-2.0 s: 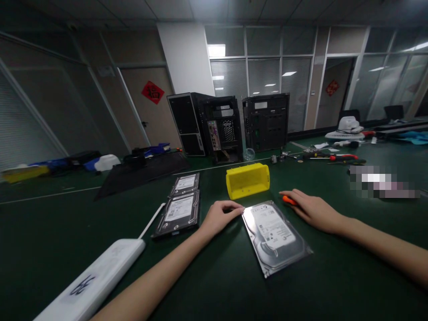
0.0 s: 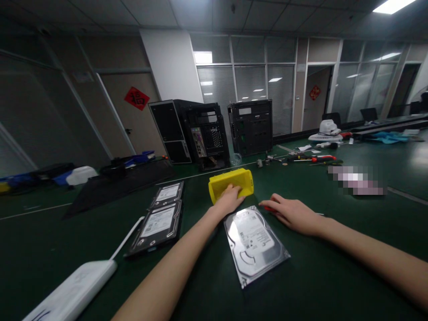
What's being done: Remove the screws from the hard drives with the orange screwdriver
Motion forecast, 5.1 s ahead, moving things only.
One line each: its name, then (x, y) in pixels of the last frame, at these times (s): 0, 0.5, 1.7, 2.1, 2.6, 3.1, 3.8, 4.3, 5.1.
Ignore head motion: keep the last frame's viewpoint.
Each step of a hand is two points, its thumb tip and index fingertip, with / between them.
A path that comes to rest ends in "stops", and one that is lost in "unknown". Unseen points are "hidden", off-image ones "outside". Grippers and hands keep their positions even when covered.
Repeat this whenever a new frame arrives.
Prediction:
tiny metal screw: hidden hidden (233, 247) (236, 247) (233, 244) (233, 247) (229, 263) (227, 265) (231, 245)
left hand: (246, 196)/(243, 189) (243, 197)/(244, 193) (233, 245)/(234, 244) (234, 247)/(234, 247) (232, 243)/(234, 244) (231, 247)/(234, 246) (230, 245)/(233, 245) (225, 267)/(227, 262) (225, 248)/(230, 245)

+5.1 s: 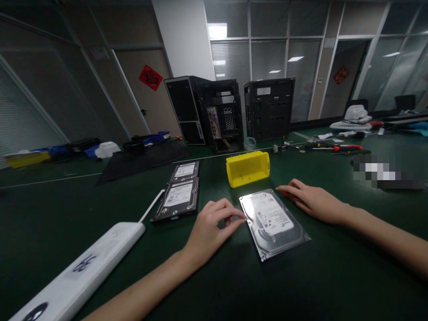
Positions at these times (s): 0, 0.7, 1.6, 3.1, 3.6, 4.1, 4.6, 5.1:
orange and black screwdriver: (287, 193) (288, 194) (289, 194) (288, 193) (289, 193) (289, 194) (289, 194) (339, 169)
right hand: (294, 202)/(279, 190) (294, 201)/(279, 189) (295, 201)/(279, 189) (295, 201)/(279, 189) (295, 201)/(280, 190) (294, 201)/(279, 189) (294, 202)/(279, 190) (334, 174)/(338, 173)

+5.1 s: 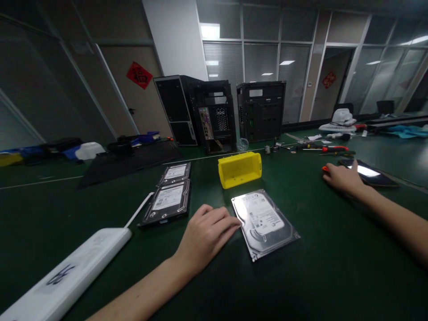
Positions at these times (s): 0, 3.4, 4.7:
orange and black screwdriver: (327, 169) hidden (238, 180)

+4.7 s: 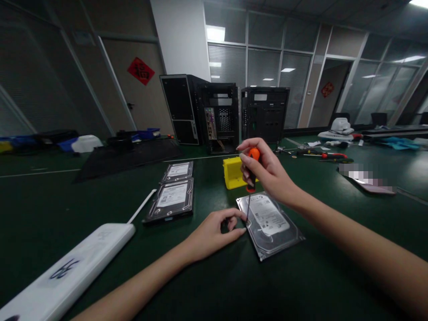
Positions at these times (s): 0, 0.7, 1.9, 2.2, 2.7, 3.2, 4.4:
right hand: (245, 159)/(240, 152) (250, 164)/(245, 157) (251, 166)/(246, 155) (249, 168)/(245, 153) (245, 172)/(242, 158) (249, 168)/(241, 157) (246, 170)/(250, 163)

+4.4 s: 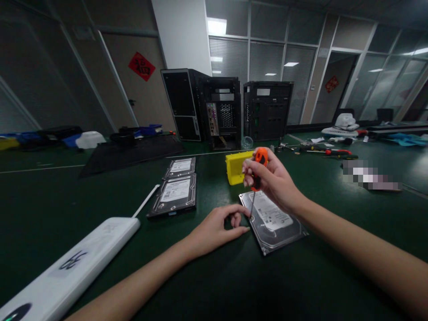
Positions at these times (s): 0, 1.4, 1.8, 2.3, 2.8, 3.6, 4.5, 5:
orange and black screwdriver: (257, 178) (254, 181) (258, 181) (253, 182) (248, 181) (247, 182) (249, 181) (251, 181)
right hand: (250, 165)/(254, 158) (246, 170)/(251, 161) (252, 162)/(256, 161) (244, 171)/(247, 160) (247, 168)/(238, 153) (246, 169)/(236, 154) (249, 163)/(237, 151) (244, 171)/(242, 150)

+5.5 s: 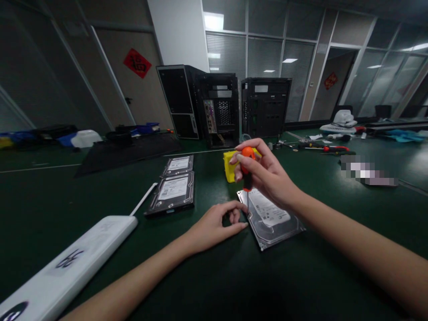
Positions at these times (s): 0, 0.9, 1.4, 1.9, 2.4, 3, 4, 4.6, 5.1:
orange and black screwdriver: (248, 178) (251, 176) (250, 178) (251, 177) stops
right hand: (243, 162)/(240, 151) (256, 152)/(241, 150) (251, 155)/(243, 153) (246, 160)/(240, 154) (250, 157)/(254, 157) (252, 159)/(249, 160) (264, 153)/(251, 156) (248, 160)/(248, 156) (250, 158)/(251, 150)

